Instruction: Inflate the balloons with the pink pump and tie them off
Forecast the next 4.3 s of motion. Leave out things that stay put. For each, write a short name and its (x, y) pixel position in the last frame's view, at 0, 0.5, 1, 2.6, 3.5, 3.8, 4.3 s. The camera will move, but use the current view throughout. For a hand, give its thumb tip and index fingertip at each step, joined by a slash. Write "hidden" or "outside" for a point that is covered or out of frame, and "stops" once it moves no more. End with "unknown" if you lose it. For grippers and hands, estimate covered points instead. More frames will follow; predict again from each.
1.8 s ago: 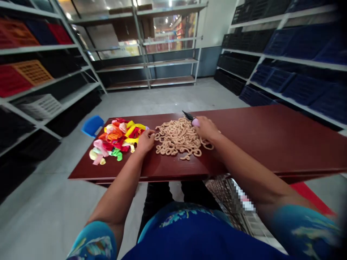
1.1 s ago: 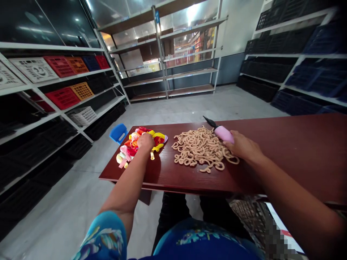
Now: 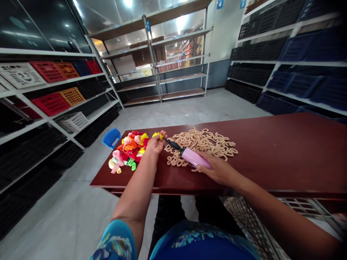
pink hand pump: (190, 156) (190, 149) (193, 139) (190, 127) (196, 127) (189, 130) (194, 129)
yellow balloon: (157, 135) (159, 138) (163, 134) hidden hidden (146, 129) (132, 127)
left hand: (160, 136)/(160, 131) (169, 135)/(167, 134) (159, 128)/(171, 130) unknown
right hand: (200, 165)/(195, 152) (199, 159)/(194, 146) (202, 146)/(196, 133) (206, 132)/(205, 124) (211, 131)/(209, 124) (204, 135)/(203, 126) (207, 134)/(206, 128)

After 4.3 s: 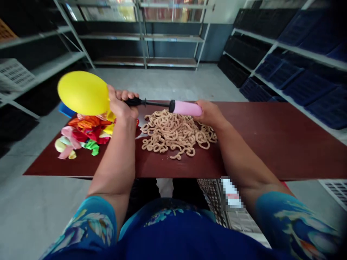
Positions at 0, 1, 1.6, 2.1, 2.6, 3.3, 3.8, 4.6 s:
yellow balloon: (85, 93) (92, 94) (74, 78) (99, 82) (83, 85) (69, 82) (61, 85) (79, 92)
left hand: (104, 84)/(119, 99) (119, 86)/(132, 103) (117, 82)/(124, 91) (137, 91)/(137, 98) (134, 91)/(133, 99) (123, 89)/(123, 98) (121, 88)/(121, 97) (122, 86)/(134, 94)
right hand: (193, 115)/(194, 107) (187, 116)/(188, 107) (191, 114)/(192, 106) (186, 114)/(188, 105) (188, 115)/(189, 107) (193, 113)/(193, 107) (190, 115)/(190, 107) (188, 115)/(189, 107)

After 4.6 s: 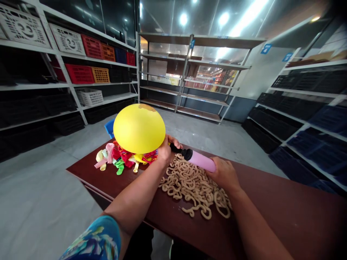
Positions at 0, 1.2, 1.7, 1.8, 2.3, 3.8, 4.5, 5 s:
pink hand pump: (197, 158) (201, 160) (198, 158) (205, 160) (194, 159) (197, 160) (201, 161) (201, 160)
yellow balloon: (139, 129) (124, 130) (127, 128) (125, 129) (137, 133) (130, 132) (127, 133) (123, 130)
left hand: (165, 132)/(171, 139) (154, 129)/(159, 140) (157, 129)/(161, 140) (155, 128)/(158, 139) (164, 133)/(168, 144) (161, 133)/(164, 144) (159, 132)/(162, 143) (156, 130)/(160, 141)
right hand: (208, 168)/(210, 161) (213, 169)/(215, 164) (211, 169)/(212, 162) (216, 169)/(217, 162) (205, 170)/(206, 163) (209, 170)/(211, 164) (213, 170)/(215, 163) (212, 169)/(213, 162)

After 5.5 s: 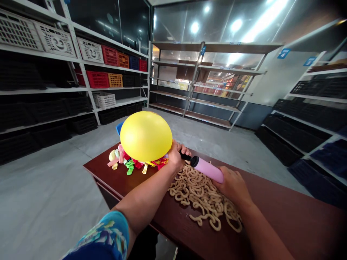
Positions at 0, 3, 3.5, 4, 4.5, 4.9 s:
pink hand pump: (203, 166) (249, 204) stops
yellow balloon: (146, 136) (249, 149) (181, 120) (194, 139) (203, 140) (213, 146)
left hand: (175, 139)/(178, 150) (199, 150)/(199, 155) (179, 139)/(181, 144) (192, 146)/(194, 153) (200, 154)/(201, 160) (205, 156)/(201, 162)
right hand: (215, 178)/(217, 170) (216, 170)/(212, 165) (193, 167)/(191, 167) (211, 157)/(211, 155) (210, 160)/(209, 158) (220, 156)/(221, 154)

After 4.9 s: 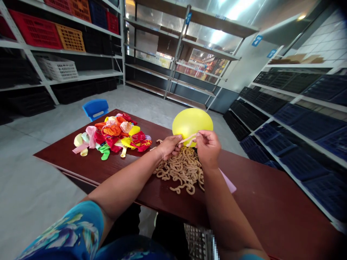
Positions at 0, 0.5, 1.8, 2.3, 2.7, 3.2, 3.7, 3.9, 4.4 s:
yellow balloon: (192, 126) (190, 116) (213, 118) (200, 115) (186, 121) (188, 121) (190, 117) (189, 116) (187, 115)
beige tie cord: (188, 139) (184, 134) (180, 138) (180, 145) (175, 137) (179, 140) (185, 141) (185, 140) (182, 141)
right hand: (199, 135)/(200, 132) (189, 125)/(192, 124) unknown

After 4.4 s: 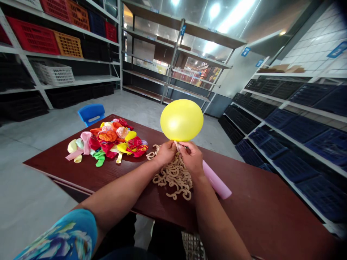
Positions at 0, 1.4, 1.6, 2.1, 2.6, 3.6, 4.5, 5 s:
pink hand pump: (213, 176) (213, 176) (213, 176) (213, 176) (213, 176) (206, 171) (176, 154) (176, 155)
yellow balloon: (182, 121) (177, 126) (177, 127) (180, 121) (171, 135) hidden hidden hidden
red printed balloon: (137, 147) (137, 147) (137, 147) (137, 147) (137, 147) (158, 134) (148, 131) (148, 133)
beige tie cord: (177, 146) (188, 150) (187, 150) (180, 134) hidden hidden hidden hidden
left hand: (179, 143)/(179, 148) (192, 158)/(188, 158) (190, 155)/(186, 157) (184, 135)/(179, 139) (140, 149)/(138, 149) (155, 134)/(155, 133) (145, 129)/(147, 125) (156, 132)/(154, 130)
right hand: (181, 146)/(179, 143) (192, 144)/(191, 146) (191, 144)/(191, 146) (184, 145)/(187, 140) (187, 145)/(187, 141) (202, 170)/(206, 166) (178, 162)/(178, 148) (178, 161)/(179, 150)

